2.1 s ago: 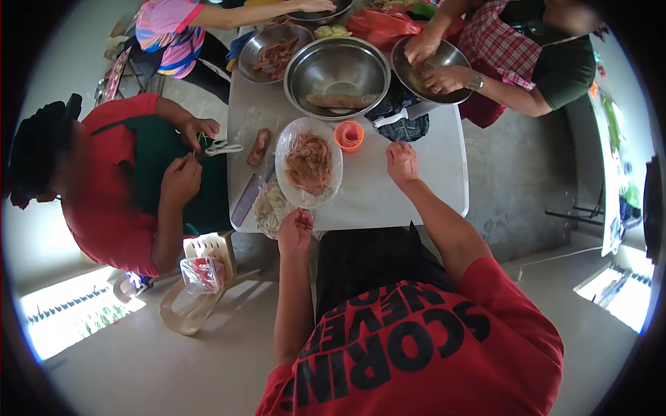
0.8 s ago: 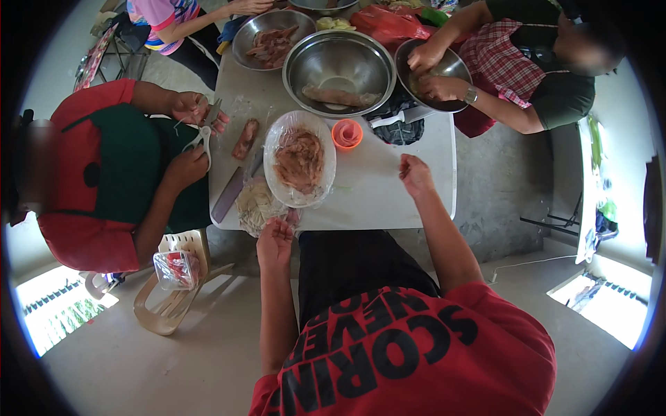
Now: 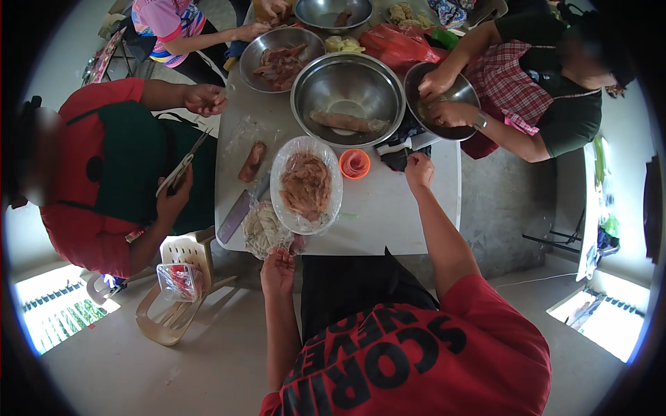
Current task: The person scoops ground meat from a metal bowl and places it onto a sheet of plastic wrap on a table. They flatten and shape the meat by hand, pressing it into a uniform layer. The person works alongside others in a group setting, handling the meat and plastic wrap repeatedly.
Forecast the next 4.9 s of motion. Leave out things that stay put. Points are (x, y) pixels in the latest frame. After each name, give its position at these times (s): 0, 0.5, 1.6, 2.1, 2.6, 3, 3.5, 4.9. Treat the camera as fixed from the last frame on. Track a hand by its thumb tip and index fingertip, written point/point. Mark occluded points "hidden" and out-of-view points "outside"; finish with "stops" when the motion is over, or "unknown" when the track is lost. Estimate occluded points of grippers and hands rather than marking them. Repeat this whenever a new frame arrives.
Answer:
left hand: (273, 250)/(275, 249) (261, 249)/(264, 248) (247, 245)/(248, 244) (246, 247)/(247, 246) (280, 258)/(280, 255) (293, 276)/(293, 274) (300, 298)/(300, 295) (252, 306)/(254, 304)
right hand: (411, 157)/(411, 157) (404, 155)/(407, 157) (423, 163)/(424, 168) (421, 161)/(423, 165) (404, 194)/(405, 194) (411, 192)/(413, 193) (356, 214)/(359, 212) (253, 305)/(256, 305)

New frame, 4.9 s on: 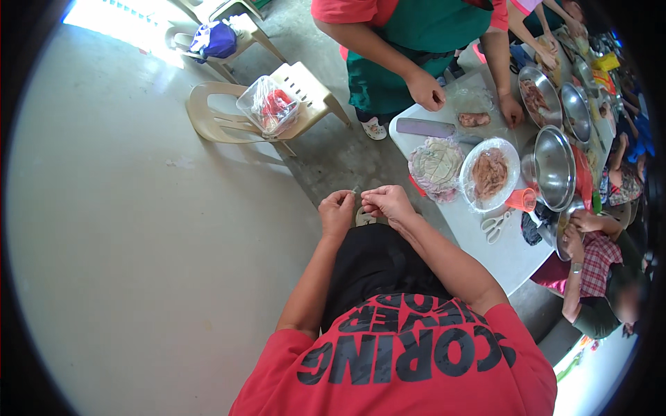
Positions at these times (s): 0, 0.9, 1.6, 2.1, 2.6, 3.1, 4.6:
clear plastic wrap sheet: (489, 177) (489, 177) (487, 178) (493, 177) (506, 175) (494, 175) (492, 177)
left hand: (350, 193)/(349, 194) (299, 218)/(296, 206) (440, 178)/(434, 184) (449, 177)/(445, 177) (466, 181)/(464, 180) (452, 179)/(447, 174) (477, 149)/(470, 155)
right hand: (365, 194)/(363, 197) (425, 212)/(420, 211) (473, 211)/(476, 212) (469, 212)/(465, 220) (475, 196)/(466, 190) (462, 195)/(462, 191) (469, 202)/(479, 209)

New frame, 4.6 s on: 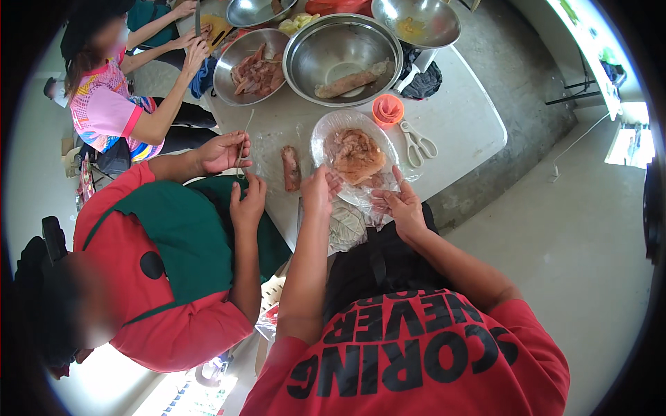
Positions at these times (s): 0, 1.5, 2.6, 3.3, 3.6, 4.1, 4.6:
flattened portion of raw meat: (356, 156) (359, 156) (398, 174) (449, 133) stops
clear plastic wrap sheet: (356, 164) (357, 161) (396, 168) (464, 123) stops
left hand: (324, 164)/(331, 171) (305, 127)/(304, 124) (340, 154)/(343, 155) (405, 153)/(404, 155) (405, 154)/(403, 162) (404, 155)/(401, 157) (404, 156)/(400, 157)
right hand: (385, 192)/(394, 168) (383, 198)/(394, 200) (452, 182)/(457, 175) (482, 119)/(487, 116) (475, 117)/(482, 121) (482, 119)/(484, 123) (488, 119)/(488, 120)

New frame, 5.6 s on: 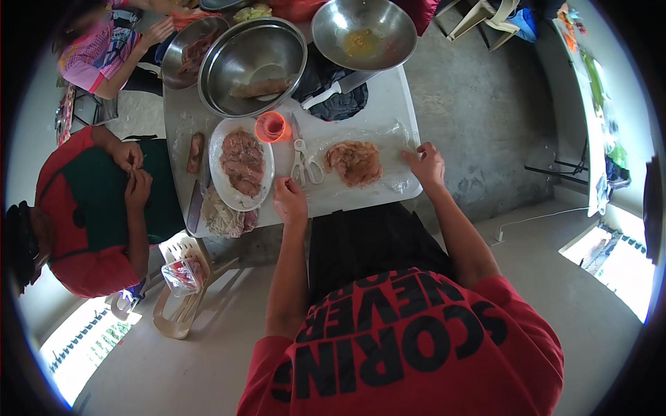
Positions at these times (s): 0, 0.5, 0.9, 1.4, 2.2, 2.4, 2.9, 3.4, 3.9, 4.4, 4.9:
left hand: (290, 181)/(287, 180) (306, 156)/(305, 146) (304, 154)/(303, 145) (314, 155)/(306, 149) (307, 144)/(304, 142) (304, 145)/(302, 142) (303, 144)/(299, 139) (296, 147)/(294, 141) (318, 169)/(310, 168) (316, 166)/(311, 167) (312, 171)/(309, 170)
right hand: (409, 154)/(419, 155) (403, 143)/(406, 141) (404, 143)/(407, 141) (408, 142)/(410, 140) (415, 139)/(417, 137) (418, 139)/(420, 137) (418, 138)/(420, 137) (420, 138)/(421, 136) (430, 146)/(432, 139) (398, 194)/(395, 188) (384, 179)/(378, 166)

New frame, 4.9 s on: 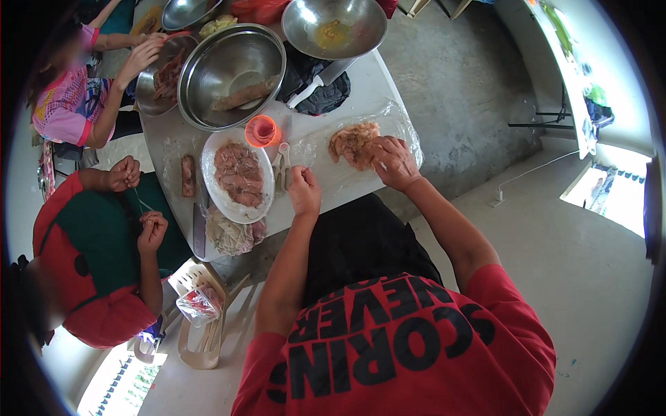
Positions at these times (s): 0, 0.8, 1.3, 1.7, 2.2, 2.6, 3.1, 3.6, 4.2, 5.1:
flattened portion of raw meat: (356, 145) (358, 145) (360, 142) (359, 142) (362, 140) (371, 136) (379, 134) stops
clear plastic wrap sheet: (354, 149) (352, 149) (355, 146) (356, 147) (355, 149) (355, 148) (353, 149) (352, 150) (365, 141) (365, 141)
left hand: (308, 169)/(304, 169) (304, 173)/(302, 175) (302, 168)/(299, 173) (301, 170)/(297, 174) (300, 171)/(296, 175) (299, 171)/(295, 174) (299, 171)/(294, 175) (296, 170)/(293, 174) (332, 162)/(325, 151) (357, 141)/(357, 131)
right hand: (381, 161)/(373, 150) (371, 161)/(363, 144) (343, 171)/(329, 152) (344, 165)/(333, 153) (351, 161)/(342, 151) (362, 156)/(353, 146) (369, 154)/(361, 143) (388, 137)/(376, 124) (399, 154)/(394, 144) (387, 158)/(384, 151)

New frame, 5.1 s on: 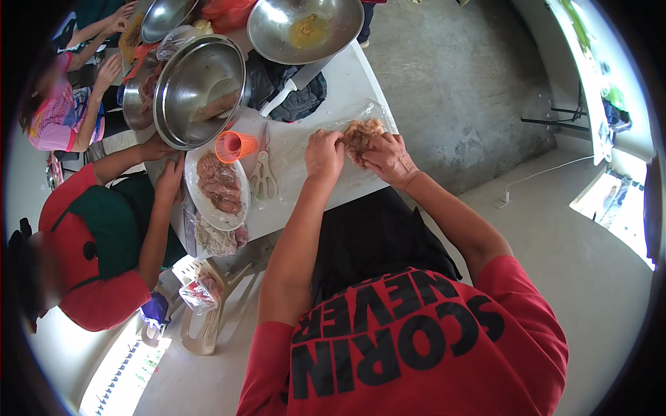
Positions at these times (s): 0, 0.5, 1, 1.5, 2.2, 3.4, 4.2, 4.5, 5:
left hand: (340, 145)/(339, 134) (341, 142)/(343, 127) (354, 144)/(354, 125) (358, 159)/(352, 132) (337, 162)/(333, 144) (329, 152)/(326, 146) (341, 167)/(350, 158) (339, 168)/(346, 160) (343, 176)/(350, 165)
right hand: (370, 164)/(366, 157) (375, 154)/(371, 149) (375, 164)/(375, 161) (373, 155)/(370, 144) (373, 164)/(370, 155) (365, 165)/(357, 152) (363, 182)/(363, 166) (364, 180)/(365, 165) (367, 182)/(371, 168)

